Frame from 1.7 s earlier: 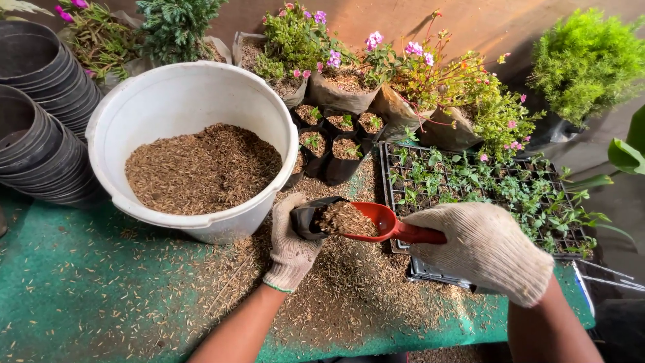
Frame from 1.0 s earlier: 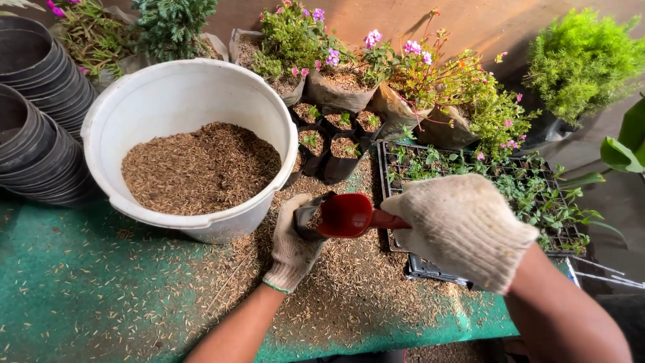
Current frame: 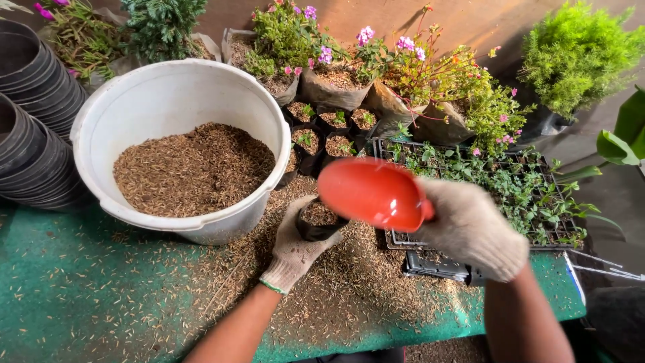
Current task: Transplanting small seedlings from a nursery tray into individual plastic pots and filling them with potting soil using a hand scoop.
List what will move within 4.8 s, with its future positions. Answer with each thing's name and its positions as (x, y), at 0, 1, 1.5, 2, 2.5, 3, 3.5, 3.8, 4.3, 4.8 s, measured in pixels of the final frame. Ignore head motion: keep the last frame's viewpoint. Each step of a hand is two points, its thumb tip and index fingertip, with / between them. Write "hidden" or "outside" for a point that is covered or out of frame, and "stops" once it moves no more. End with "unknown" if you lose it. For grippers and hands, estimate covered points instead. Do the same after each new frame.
red hand scoop: (381, 197) (340, 244) (332, 213) (340, 197) (358, 184) (356, 199) (315, 224) (354, 188) (372, 208) (368, 207)
small black plastic planting bag: (319, 220) (321, 220) (334, 243) (340, 239) (336, 233) (332, 231) (338, 216) (330, 227) (327, 232) (320, 224)
left hand: (344, 237)/(320, 203) (340, 235)/(341, 215) (355, 266)/(351, 225) (349, 253)/(340, 224) (346, 239)/(337, 206) (353, 256)/(343, 224) (347, 247)/(327, 225) (341, 249)/(330, 213) (324, 264)/(325, 206) (324, 252)/(307, 199)
right hand: (397, 204)/(390, 193) (359, 231)/(354, 226) (348, 234)/(354, 235) (354, 227)/(358, 228) (355, 221)/(358, 221) (349, 221)/(360, 211) (335, 226)/(332, 221) (361, 205)/(362, 201) (346, 236)/(351, 222) (343, 236)/(344, 218)

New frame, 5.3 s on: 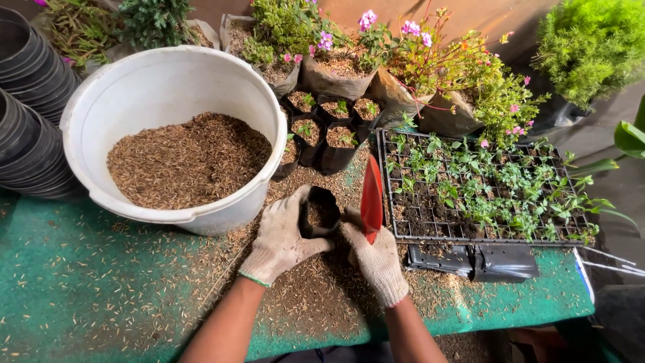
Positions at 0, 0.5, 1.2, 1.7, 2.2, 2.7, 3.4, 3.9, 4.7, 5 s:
red hand scoop: (372, 200) (363, 205) (389, 196) (278, 121) (212, 114) (208, 104) (220, 148) (197, 154) (184, 132) (234, 105)
small black plastic planting bag: (321, 213) (323, 218) (324, 216) (326, 215) (328, 221) (332, 219) (335, 218) (335, 215) (328, 209) (326, 207)
left hand: (329, 242)/(307, 188) (332, 250)/(313, 199) (333, 246)/(327, 201) (339, 249)/(332, 205) (340, 250)/(333, 206) (344, 245)/(328, 203) (342, 244)/(331, 203) (345, 246)/(333, 201) (341, 231)/(323, 188) (342, 232)/(324, 191)
right hand: (342, 227)/(341, 217) (335, 239)/(342, 220) (360, 233)/(365, 215) (317, 156)/(319, 122) (218, 108)/(257, 113) (239, 116)/(248, 110) (248, 133)/(260, 126) (230, 155)/(233, 159) (217, 143)/(225, 128) (275, 137)/(268, 105)

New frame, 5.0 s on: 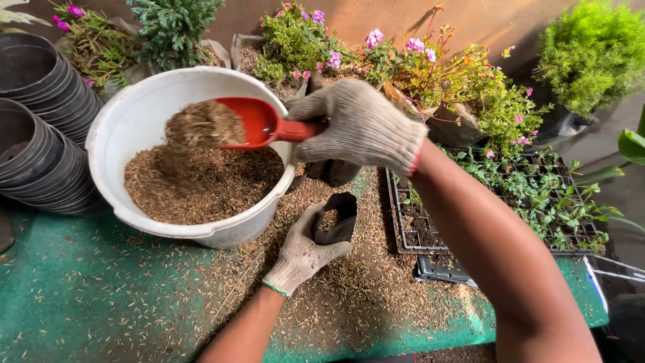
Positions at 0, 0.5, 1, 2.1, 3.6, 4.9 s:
red hand scoop: (249, 124) (342, 141) (400, 208) (384, 218) (363, 224) (390, 228)
small black plastic planting bag: (335, 219) (331, 217) (328, 219) (328, 224) (328, 231) (331, 234)
left hand: (350, 243)/(332, 203) (349, 239)/(325, 198) (342, 246)/(321, 206) (321, 210)/(325, 207) (347, 244)/(327, 206) (338, 267)/(347, 212)
right hand: (289, 154)/(281, 123) (380, 173)/(372, 142) (429, 232)/(423, 213) (419, 240)/(419, 228) (394, 233)/(404, 228) (430, 241)/(404, 225)

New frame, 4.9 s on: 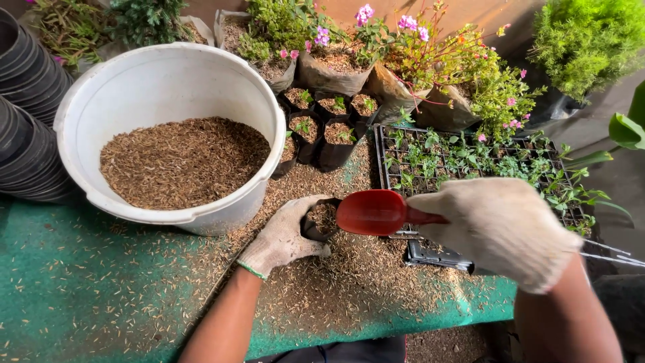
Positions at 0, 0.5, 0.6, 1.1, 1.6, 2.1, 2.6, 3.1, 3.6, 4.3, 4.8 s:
red hand scoop: (381, 213) (273, 130) (240, 126) (200, 140) (208, 159) (204, 165) (204, 120) (311, 107) (392, 219) (377, 222) (383, 219)
left hand: (329, 253)/(338, 198) (334, 252)/(332, 206) (333, 253)/(330, 203) (329, 250)/(329, 202) (332, 248)/(329, 201) (337, 248)/(328, 190) (333, 254)/(324, 192) (327, 254)/(332, 201) (337, 250)/(324, 192) (342, 249)/(323, 190) (338, 245)/(320, 189)
right hand: (420, 226)/(395, 210) (316, 148)/(310, 117) (274, 126)/(284, 107) (216, 114)/(235, 110) (242, 155)/(246, 149) (234, 157)/(244, 152) (242, 132)/(238, 126) (351, 159)/(345, 132) (421, 258)/(419, 231) (406, 251)/(402, 236) (409, 243)/(411, 234)

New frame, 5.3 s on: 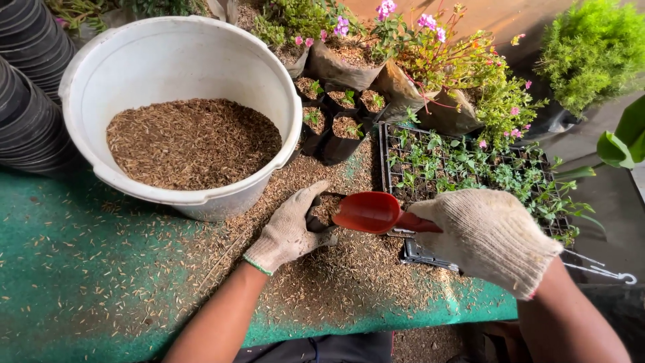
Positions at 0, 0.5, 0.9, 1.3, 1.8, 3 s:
red hand scoop: (375, 213) (375, 211) (400, 185) (260, 89) (215, 127) (227, 131)
left hand: (336, 238)/(327, 181) (339, 239)/(327, 181) (341, 239)/(328, 181) (337, 240)/(329, 183) (340, 239)/(323, 184) (337, 236)/(327, 218)
right hand: (417, 239)/(407, 225) (423, 231)/(407, 220) (453, 220)/(432, 193) (330, 147)/(330, 90) (253, 147)/(270, 85) (343, 235)/(355, 195)

